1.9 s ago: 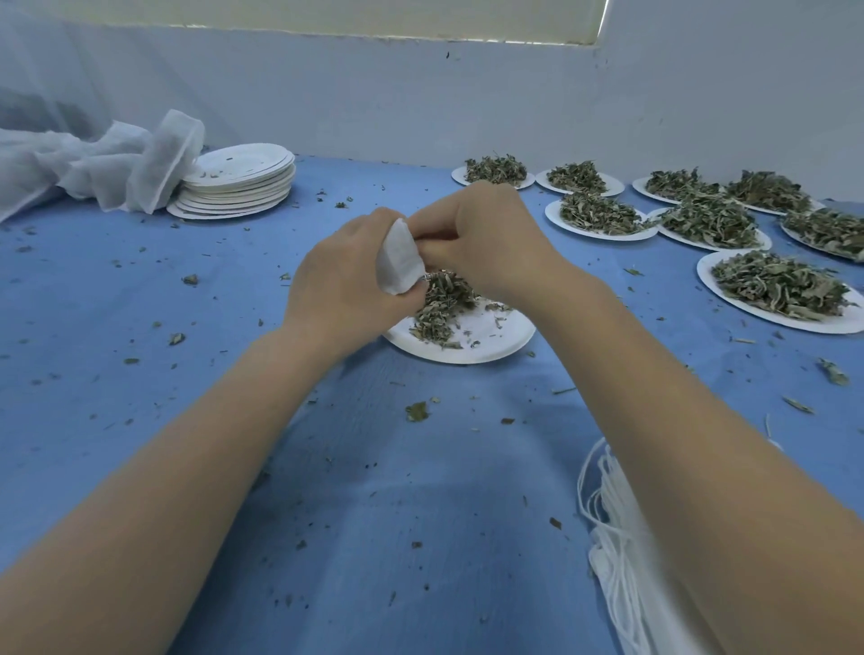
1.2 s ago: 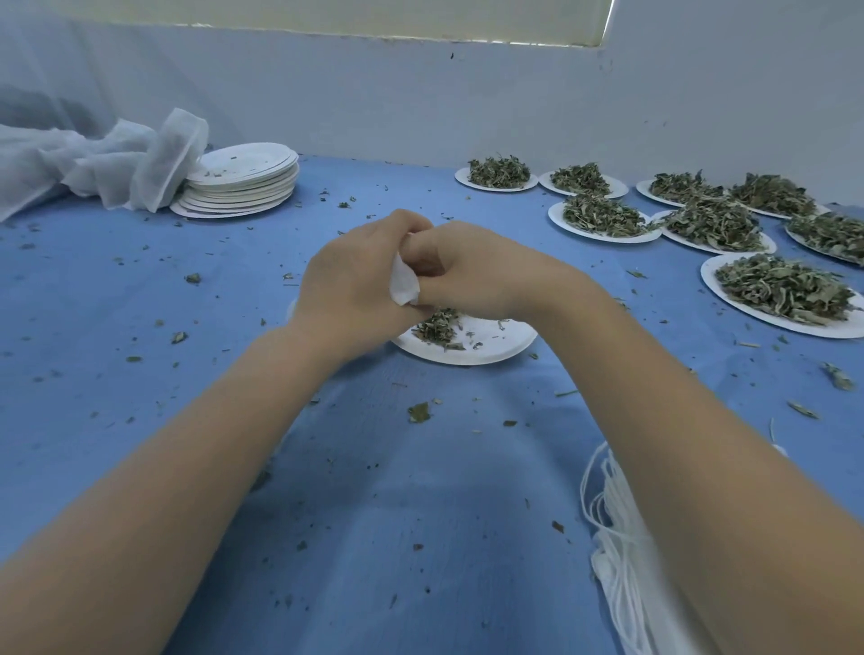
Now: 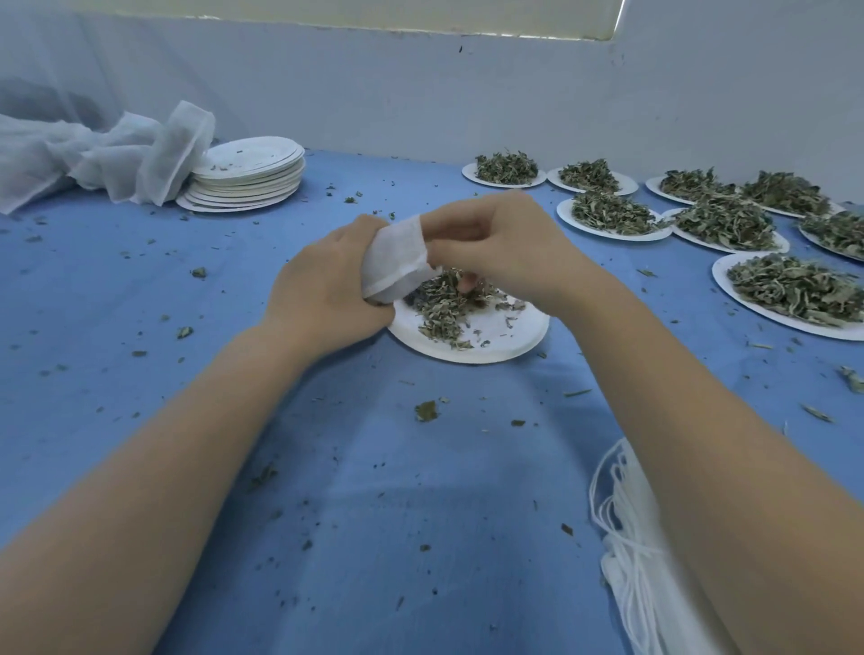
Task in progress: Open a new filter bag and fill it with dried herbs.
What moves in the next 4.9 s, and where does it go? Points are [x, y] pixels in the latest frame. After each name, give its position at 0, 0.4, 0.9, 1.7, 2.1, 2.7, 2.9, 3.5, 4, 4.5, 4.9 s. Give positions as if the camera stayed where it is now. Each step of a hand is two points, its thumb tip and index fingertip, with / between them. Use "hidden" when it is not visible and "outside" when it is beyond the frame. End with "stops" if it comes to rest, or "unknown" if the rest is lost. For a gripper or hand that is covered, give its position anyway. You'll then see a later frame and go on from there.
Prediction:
white filter bag: [391, 262] [376, 259] [369, 254] [373, 262] [381, 252] [395, 248] [400, 249] [399, 242] [415, 248] [398, 243] [373, 244]
clump of dried herbs: hidden hidden [466, 288] [453, 215] [439, 232] [439, 234] [442, 224] hidden hidden hidden hidden
left hand: [385, 296]/[384, 235] [387, 298]/[367, 242] [366, 285]/[362, 234] [364, 290]/[359, 241] [390, 287]/[377, 234] [416, 279]/[396, 232] [419, 282]/[404, 236] [428, 266]/[413, 219] [477, 288]/[421, 258] [415, 267]/[403, 212] [411, 274]/[367, 237]
right hand: [433, 252]/[405, 240] [425, 300]/[444, 272] [454, 280]/[448, 281] [462, 207]/[463, 162] [433, 240]/[432, 205] [434, 283]/[396, 237] [437, 257]/[423, 218] [420, 249]/[398, 250] [421, 256]/[400, 254] [447, 242]/[426, 226] [491, 274]/[436, 275]

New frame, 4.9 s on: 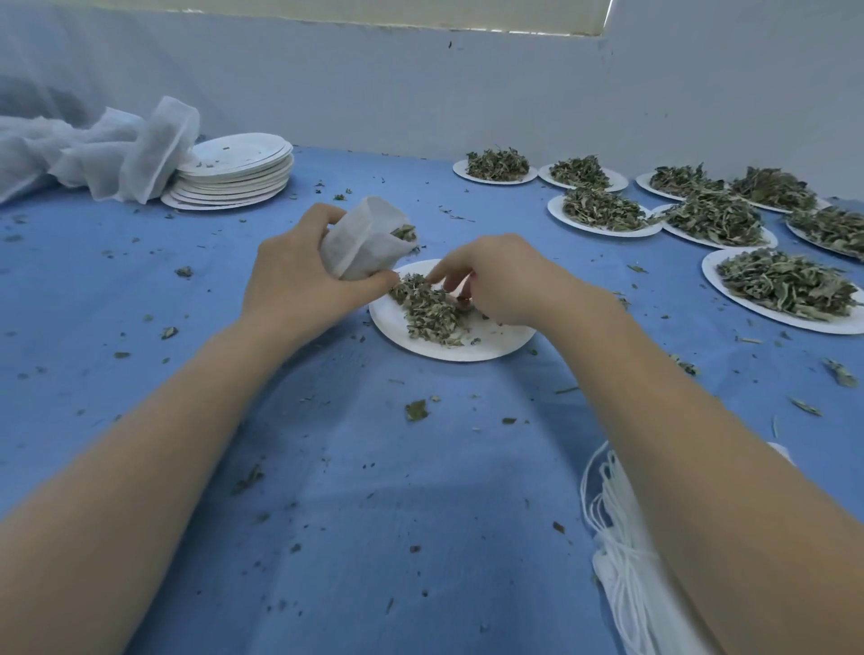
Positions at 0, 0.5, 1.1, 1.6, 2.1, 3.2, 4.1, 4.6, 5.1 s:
white filter bag: [362, 240] [354, 240] [371, 262] [371, 262] [394, 261] [405, 257] [376, 253] stops
clump of dried herbs: hidden [448, 312] [448, 314] [454, 240] hidden hidden hidden hidden hidden
left hand: [400, 271]/[356, 234] [385, 266]/[350, 239] [386, 296]/[363, 245] [365, 281]/[342, 242] [381, 288]/[361, 239] [443, 290]/[404, 202] [378, 275]/[360, 234] [375, 278]/[358, 240] [377, 283]/[361, 240]
right hand: [482, 271]/[427, 272] [499, 268]/[412, 268] [448, 300]/[424, 294] [458, 233]/[446, 231] [433, 252]/[417, 258] [409, 250]/[428, 275] [484, 276]/[458, 275] [472, 281]/[408, 307] [416, 331]/[411, 320]

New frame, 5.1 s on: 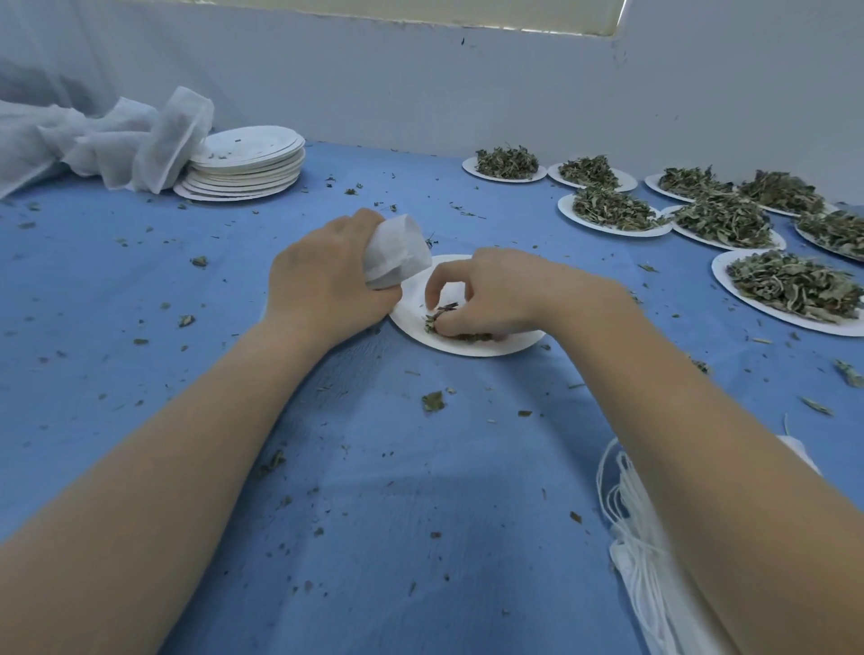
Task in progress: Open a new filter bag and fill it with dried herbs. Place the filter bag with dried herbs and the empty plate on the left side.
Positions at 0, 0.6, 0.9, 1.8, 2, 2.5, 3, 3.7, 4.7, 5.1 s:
white filter bag: [393, 253] [401, 262] [404, 261] [397, 244] [392, 260] [381, 234] [245, 142] [169, 138] [181, 152] [181, 152]
white paper plate: [467, 309] [467, 309] [467, 309] [467, 309] [467, 309] [463, 321] [369, 204] [243, 142] [254, 147] [254, 147]
clump of dried herbs: [456, 321] [464, 248] [441, 245] hidden hidden hidden hidden hidden hidden hidden
left hand: [392, 276]/[378, 233] [395, 282]/[387, 234] [415, 277]/[399, 237] [423, 290]/[397, 233] [392, 296]/[384, 247] [380, 274]/[356, 243] [261, 177]/[207, 164] [174, 152]/[140, 155] [403, 210]/[403, 169] [706, 297]/[697, 260]
right hand: [431, 324]/[426, 313] [478, 251]/[463, 250] [443, 250]/[423, 250] [434, 239]/[408, 225] [447, 253]/[430, 241] [456, 392]/[468, 275] [331, 266]/[405, 202] [204, 168]/[275, 149] [406, 195]/[415, 167] [718, 288]/[725, 252]

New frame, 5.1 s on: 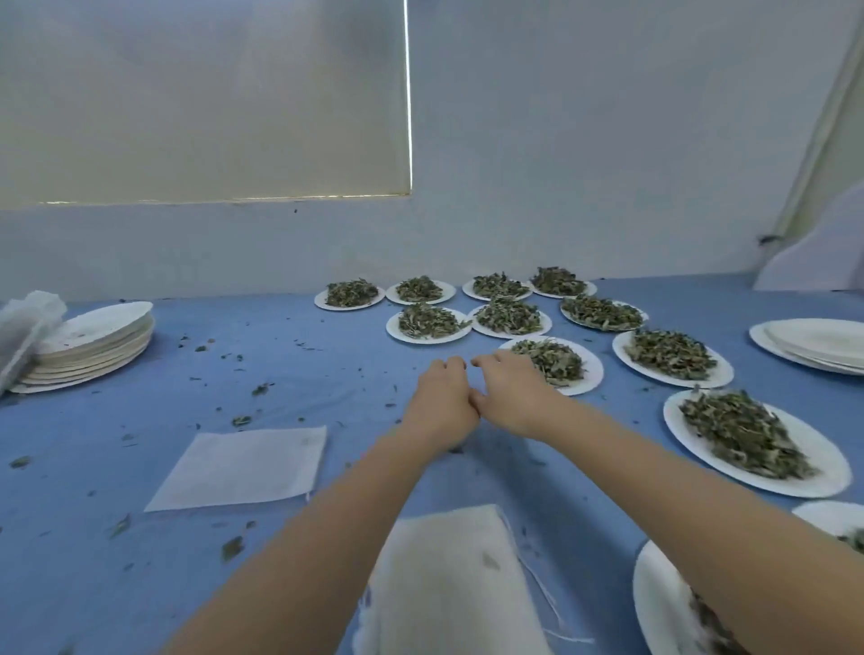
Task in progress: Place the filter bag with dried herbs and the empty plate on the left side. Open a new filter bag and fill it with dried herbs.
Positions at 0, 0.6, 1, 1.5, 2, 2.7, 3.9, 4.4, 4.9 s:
white paper plate: [551, 366] [547, 364] [487, 348] [214, 365] [163, 392] [150, 409] stops
white filter bag: [243, 467] [243, 467] [243, 467] [243, 467] [243, 467] [266, 469] [62, 411] [63, 420] [75, 413]
left hand: [465, 393]/[459, 365] [547, 412]/[499, 353] [477, 389]/[438, 334] [207, 416]/[173, 370] [164, 440]/[124, 413] [299, 429]/[300, 412] [52, 349]/[62, 355] [77, 351]/[86, 353] [86, 348]/[92, 359]
right hand: [463, 388]/[473, 357] [529, 391]/[595, 352] [466, 378]/[536, 336] [191, 406]/[280, 340] [146, 424]/[232, 366] [318, 412]/[350, 406] [74, 375]/[99, 379] [84, 388]/[125, 406] [81, 383]/[100, 411]

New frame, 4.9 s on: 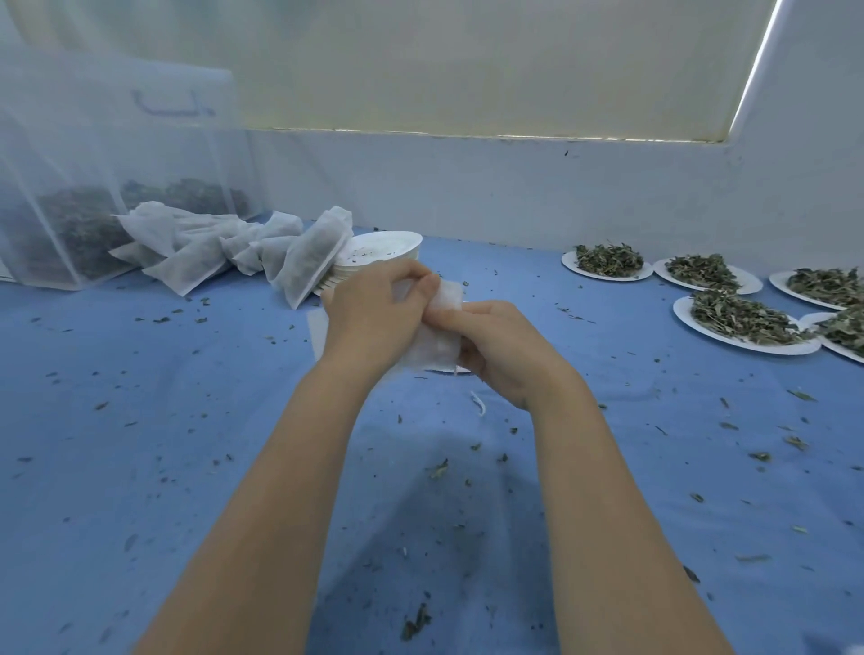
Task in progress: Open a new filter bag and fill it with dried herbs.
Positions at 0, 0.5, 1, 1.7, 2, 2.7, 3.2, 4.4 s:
white filter bag: [421, 339] [413, 315] [412, 345] [388, 333] [389, 320] [392, 306] [400, 310] [391, 321]
clump of dried herbs: hidden hidden hidden [464, 324] [470, 321] [420, 297] hidden hidden
left hand: [433, 269]/[443, 283] [481, 383]/[487, 263] [442, 369]/[467, 310] [388, 348]/[395, 302] [385, 333]/[400, 290] [411, 317]/[411, 284] [422, 325]/[406, 309] [407, 336]/[399, 300]
right hand: [422, 307]/[419, 339] [474, 284]/[431, 291] [502, 250]/[413, 314] [445, 339]/[454, 306] [464, 320]/[461, 311] [411, 310]/[401, 299] [408, 308]/[401, 292] [433, 280]/[432, 280]

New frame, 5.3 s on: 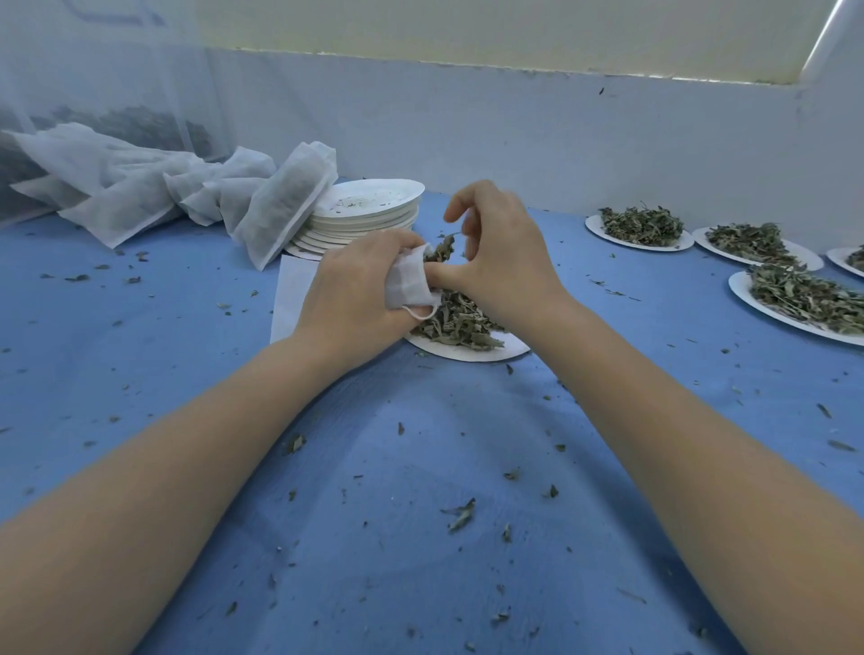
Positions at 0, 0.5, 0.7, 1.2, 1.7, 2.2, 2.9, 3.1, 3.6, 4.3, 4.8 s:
white filter bag: [405, 281] [394, 262] [400, 266] [395, 267] [388, 272] [389, 274] [399, 284] [410, 287] [409, 281] [402, 292] [385, 285]
clump of dried herbs: [439, 253] [421, 256] hidden hidden hidden hidden hidden hidden hidden hidden hidden
clump of dried herbs: hidden hidden hidden hidden hidden [454, 302] [444, 260] hidden hidden hidden hidden
left hand: [434, 298]/[419, 250] [426, 272]/[409, 235] [426, 281]/[417, 243] [417, 285]/[402, 221] [393, 284]/[387, 232] [376, 294]/[379, 244] [388, 307]/[392, 248] [408, 307]/[405, 250] [430, 292]/[414, 253] [426, 296]/[410, 264] [399, 294]/[375, 266]
right hand: [416, 268]/[440, 221] [418, 238]/[411, 241] [422, 266]/[400, 264] [405, 290]/[377, 262] [405, 273]/[386, 269] [435, 333]/[445, 319] [468, 248]/[451, 254] [441, 259]/[432, 267] [421, 273]/[400, 271] [400, 295]/[403, 311] [431, 322]/[428, 298]

